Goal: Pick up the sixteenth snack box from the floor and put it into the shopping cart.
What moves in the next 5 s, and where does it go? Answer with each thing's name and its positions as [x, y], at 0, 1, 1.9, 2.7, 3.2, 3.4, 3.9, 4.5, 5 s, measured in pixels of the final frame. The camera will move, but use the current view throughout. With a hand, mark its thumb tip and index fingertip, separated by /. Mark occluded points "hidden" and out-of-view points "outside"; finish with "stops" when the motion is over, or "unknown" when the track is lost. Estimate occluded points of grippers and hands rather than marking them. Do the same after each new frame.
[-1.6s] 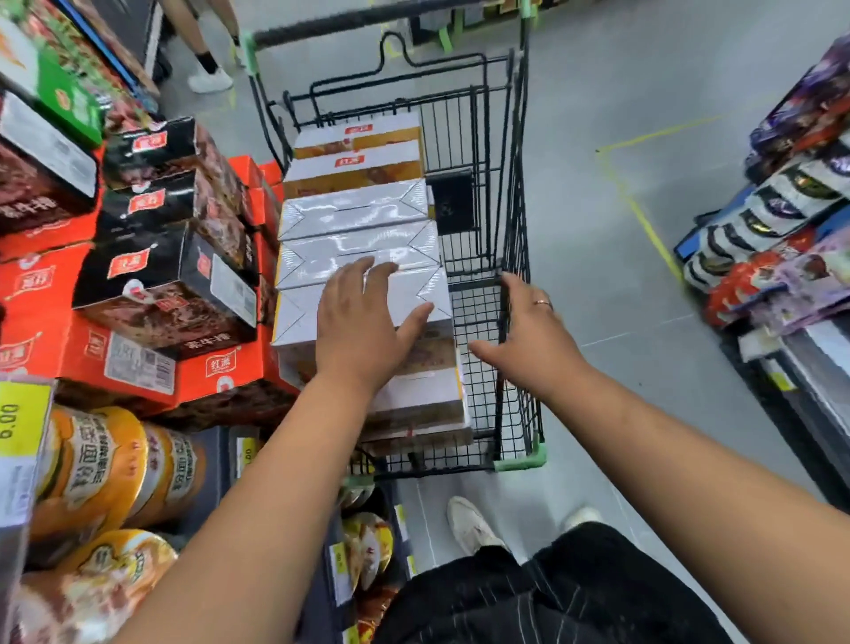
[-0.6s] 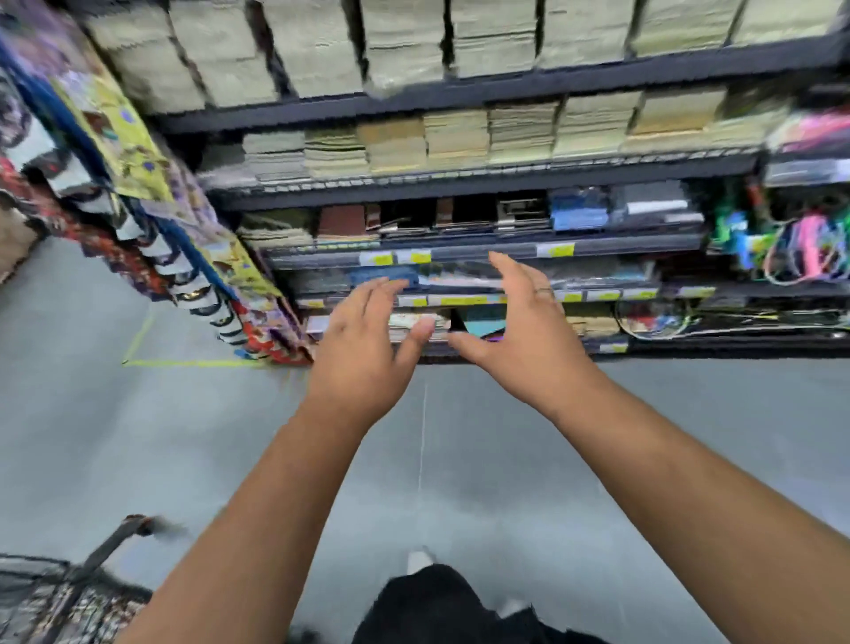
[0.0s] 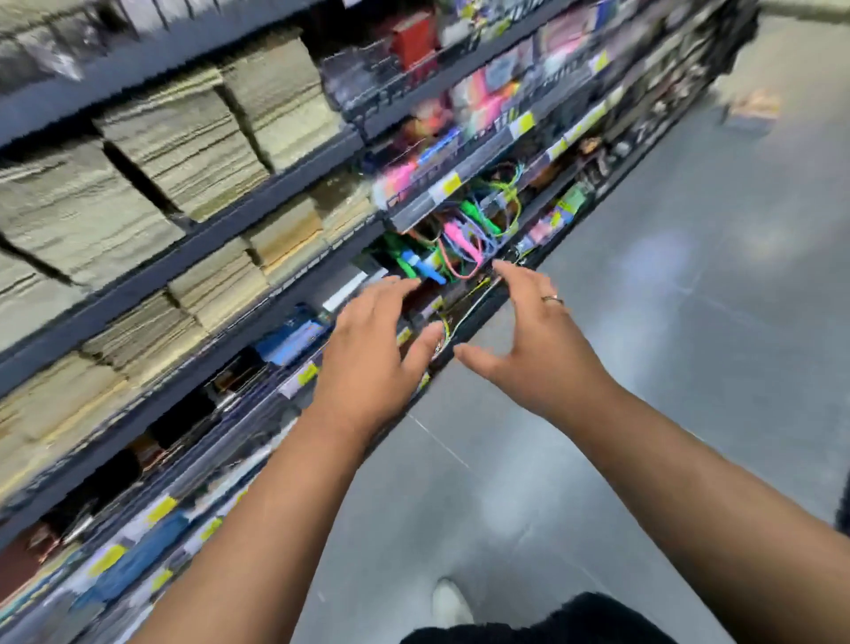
left hand: [443, 322]/[424, 282] outside outside outside outside outside outside [776, 63]/[768, 56] [747, 111]/[737, 102]
right hand: [459, 344]/[502, 257] outside outside outside outside outside outside [786, 68]/[798, 59] [756, 113]/[767, 104]

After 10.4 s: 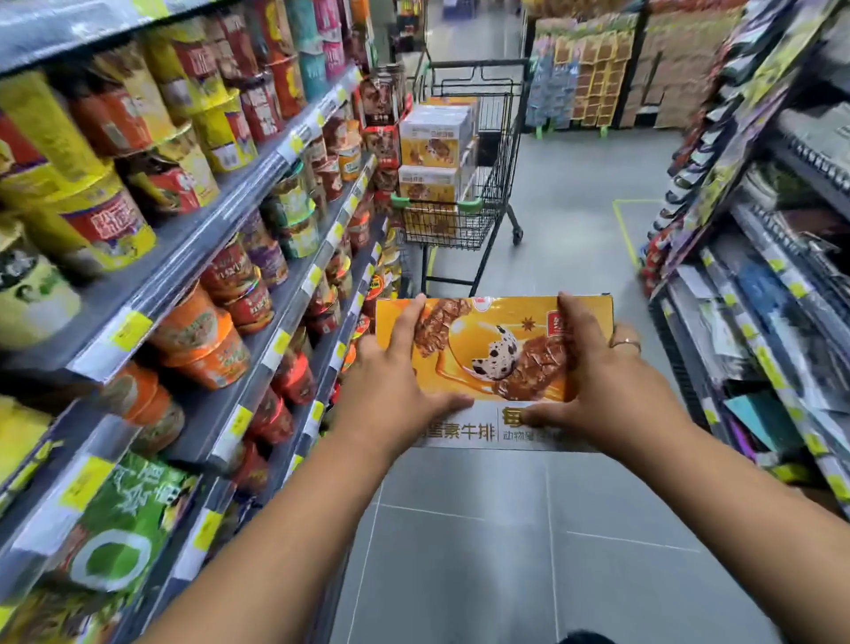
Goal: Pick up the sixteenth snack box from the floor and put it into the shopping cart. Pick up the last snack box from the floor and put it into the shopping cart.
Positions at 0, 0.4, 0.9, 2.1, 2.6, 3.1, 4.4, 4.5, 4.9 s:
yellow and white snack box: [494, 370] [468, 224] [447, 152] [432, 76] [442, 70] [440, 75] hidden hidden hidden
left hand: [476, 388]/[417, 285] [457, 234]/[420, 174] [439, 165]/[413, 124] [426, 87]/[406, 58] [435, 82]/[421, 59] [436, 87]/[419, 71] [643, 103]/[666, 77] [669, 110]/[699, 83] [799, 156]/outside
right hand: [518, 410]/[560, 283] [483, 246]/[508, 170] [461, 170]/[473, 120] [447, 87]/[455, 59] [454, 78]/[463, 55] [453, 89]/[460, 68] [650, 109]/[692, 91] [675, 118]/[722, 100] [788, 169]/outside

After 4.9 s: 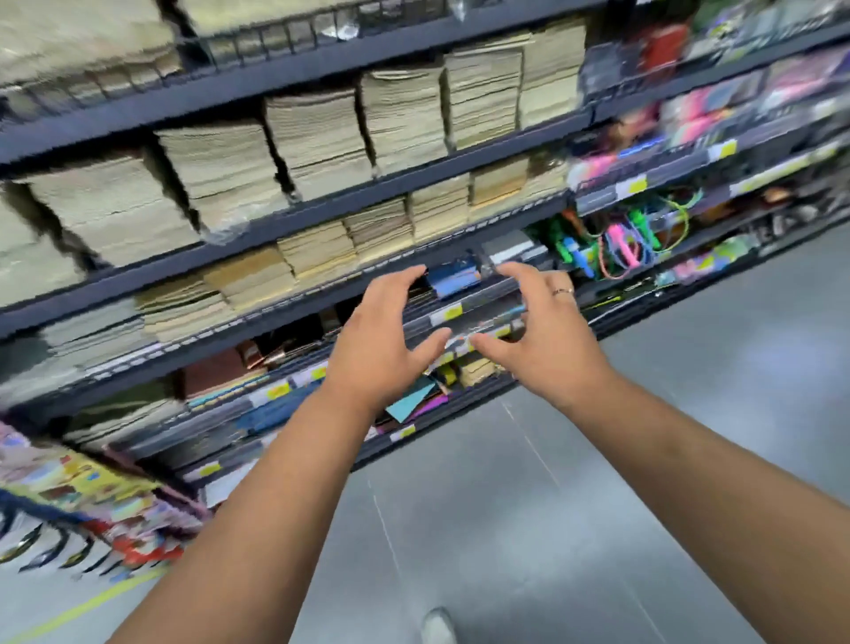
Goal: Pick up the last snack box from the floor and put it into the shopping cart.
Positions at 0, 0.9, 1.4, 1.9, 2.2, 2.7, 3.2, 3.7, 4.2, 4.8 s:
left hand: [449, 329]/[422, 263] outside outside outside outside outside outside outside outside outside
right hand: [472, 340]/[495, 269] outside outside outside outside outside outside outside outside outside

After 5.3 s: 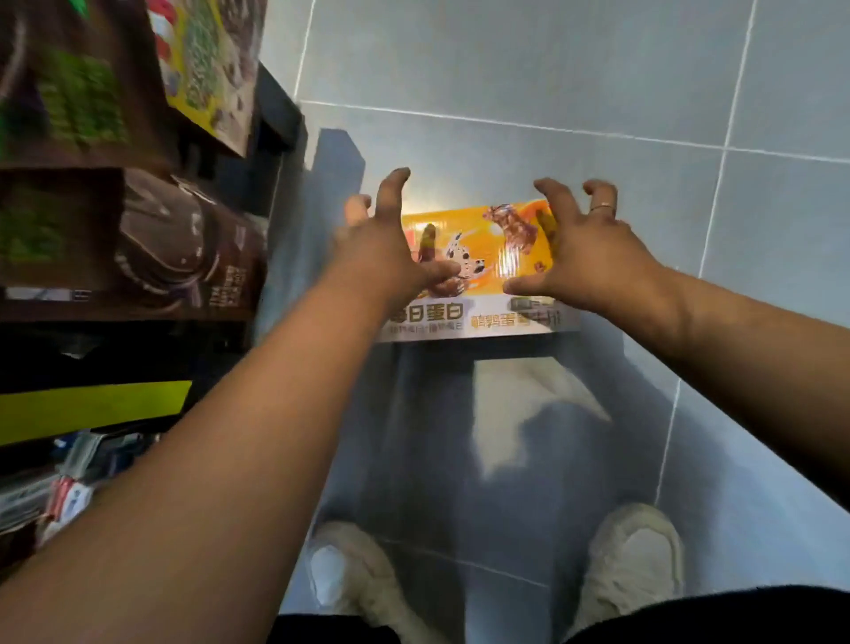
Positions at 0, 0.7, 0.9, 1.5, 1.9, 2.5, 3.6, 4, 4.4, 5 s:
yellow and white snack box: [475, 271] [482, 269] [498, 257] hidden hidden hidden hidden hidden hidden hidden
left hand: [457, 276]/[405, 179] [451, 292]/[375, 173] [439, 297]/[283, 65] unknown
right hand: [504, 291]/[540, 181] [506, 287]/[565, 178] [576, 283]/[685, 34] unknown

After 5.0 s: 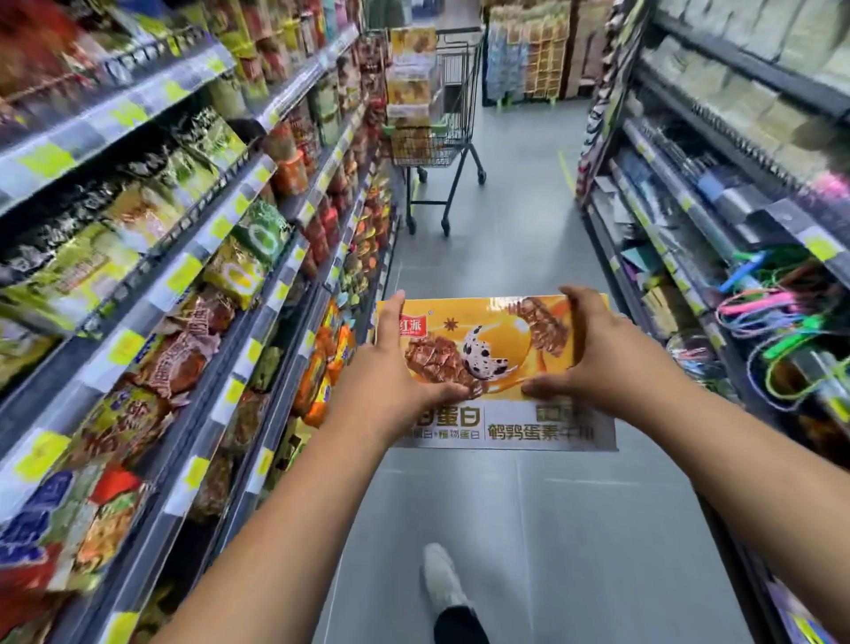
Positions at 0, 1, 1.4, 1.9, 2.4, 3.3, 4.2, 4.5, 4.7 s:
yellow and white snack box: [493, 370] [455, 157] [438, 120] [425, 84] [422, 73] [415, 74] [402, 69] [402, 69] hidden
left hand: [468, 376]/[398, 278] [440, 109]/[408, 79] [420, 76]/[395, 52] [415, 46]/[395, 24] [412, 36]/[394, 17] [404, 49]/[392, 32] [449, 17]/[444, 8] [496, 20]/[498, 8] [527, 24]/[534, 8]
right hand: [514, 380]/[552, 276] [459, 107]/[473, 74] [438, 75]/[449, 47] [430, 46]/[440, 24] [425, 35]/[433, 16] [423, 43]/[426, 32] [462, 23]/[473, 9] [508, 21]/[525, 6] [538, 21]/[558, 6]

